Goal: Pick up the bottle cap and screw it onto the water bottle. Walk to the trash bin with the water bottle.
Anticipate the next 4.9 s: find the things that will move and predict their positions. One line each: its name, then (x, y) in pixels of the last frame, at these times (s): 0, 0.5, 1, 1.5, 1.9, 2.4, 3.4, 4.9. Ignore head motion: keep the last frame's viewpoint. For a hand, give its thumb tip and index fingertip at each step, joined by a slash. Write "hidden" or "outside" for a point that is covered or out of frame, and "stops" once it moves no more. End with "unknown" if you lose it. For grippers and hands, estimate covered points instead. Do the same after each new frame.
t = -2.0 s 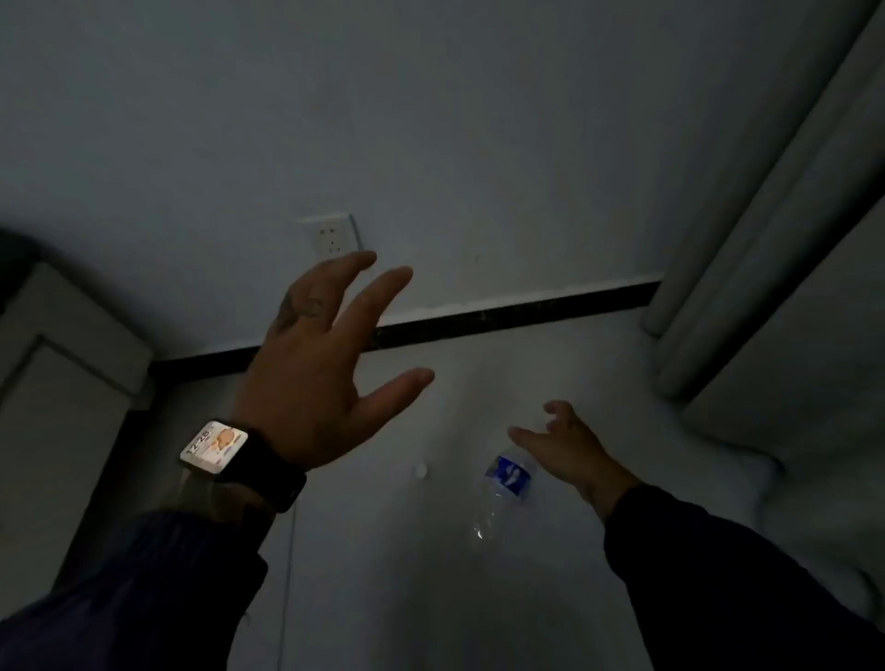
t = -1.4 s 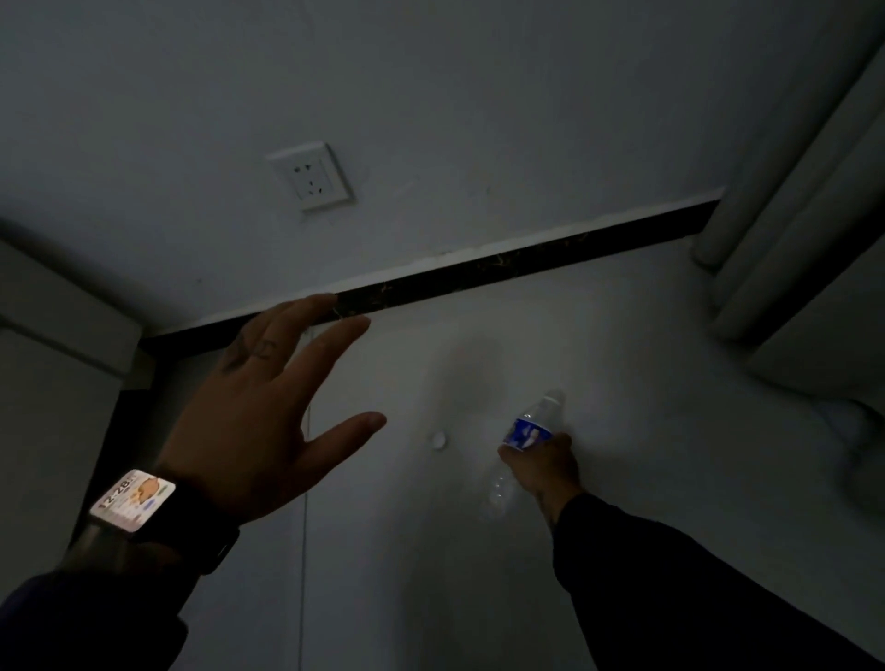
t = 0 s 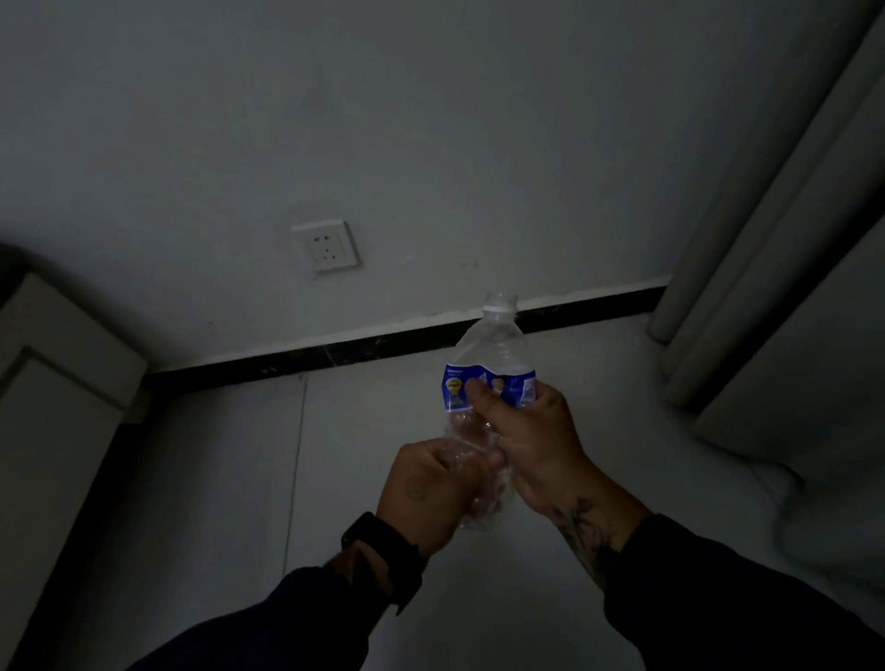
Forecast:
clear plastic water bottle with blue label: (487, 414) (548, 437) (575, 459) (562, 432) (513, 363) (495, 345) hidden hidden
white bottle cap: (422, 483) (422, 483) (424, 463) (435, 427) (370, 263) outside hidden hidden
left hand: (494, 453)/(503, 480) (422, 472)/(402, 453) (433, 503)/(433, 475) (440, 438)/(436, 416) (413, 306)/(414, 268) (388, 329)/(391, 362) unknown
right hand: (467, 388)/(470, 384) (529, 418)/(531, 412) (559, 448)/(560, 442) (540, 423)/(543, 412) (480, 370)/(497, 362) (495, 352)/(500, 322) unknown

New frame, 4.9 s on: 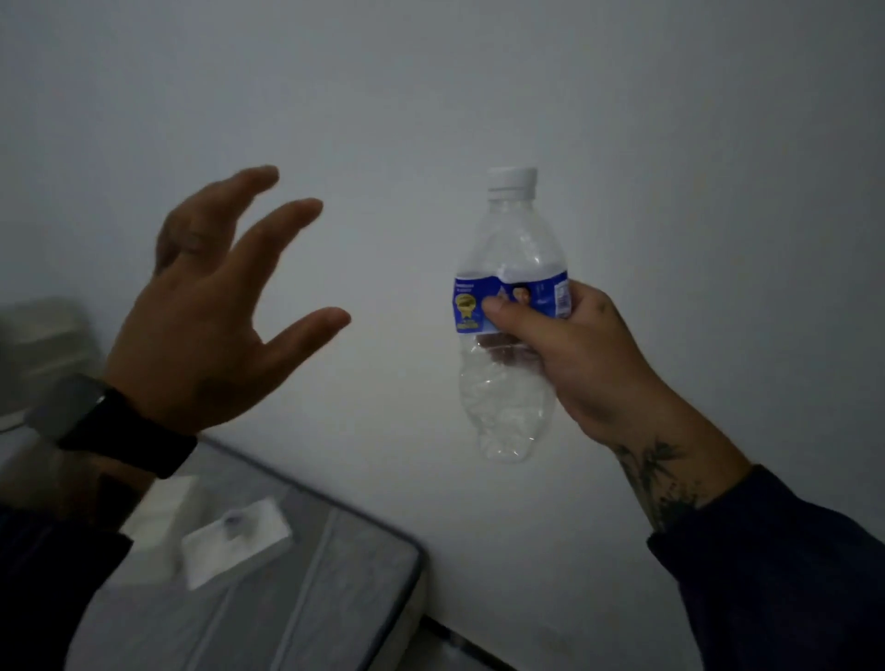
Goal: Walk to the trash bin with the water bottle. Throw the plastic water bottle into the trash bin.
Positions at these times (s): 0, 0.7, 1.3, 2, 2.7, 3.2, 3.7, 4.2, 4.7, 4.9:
clear plastic water bottle with blue label: (510, 325) hidden hidden hidden hidden hidden hidden hidden outside outside
white bottle cap: (512, 181) hidden hidden hidden hidden hidden hidden hidden outside outside

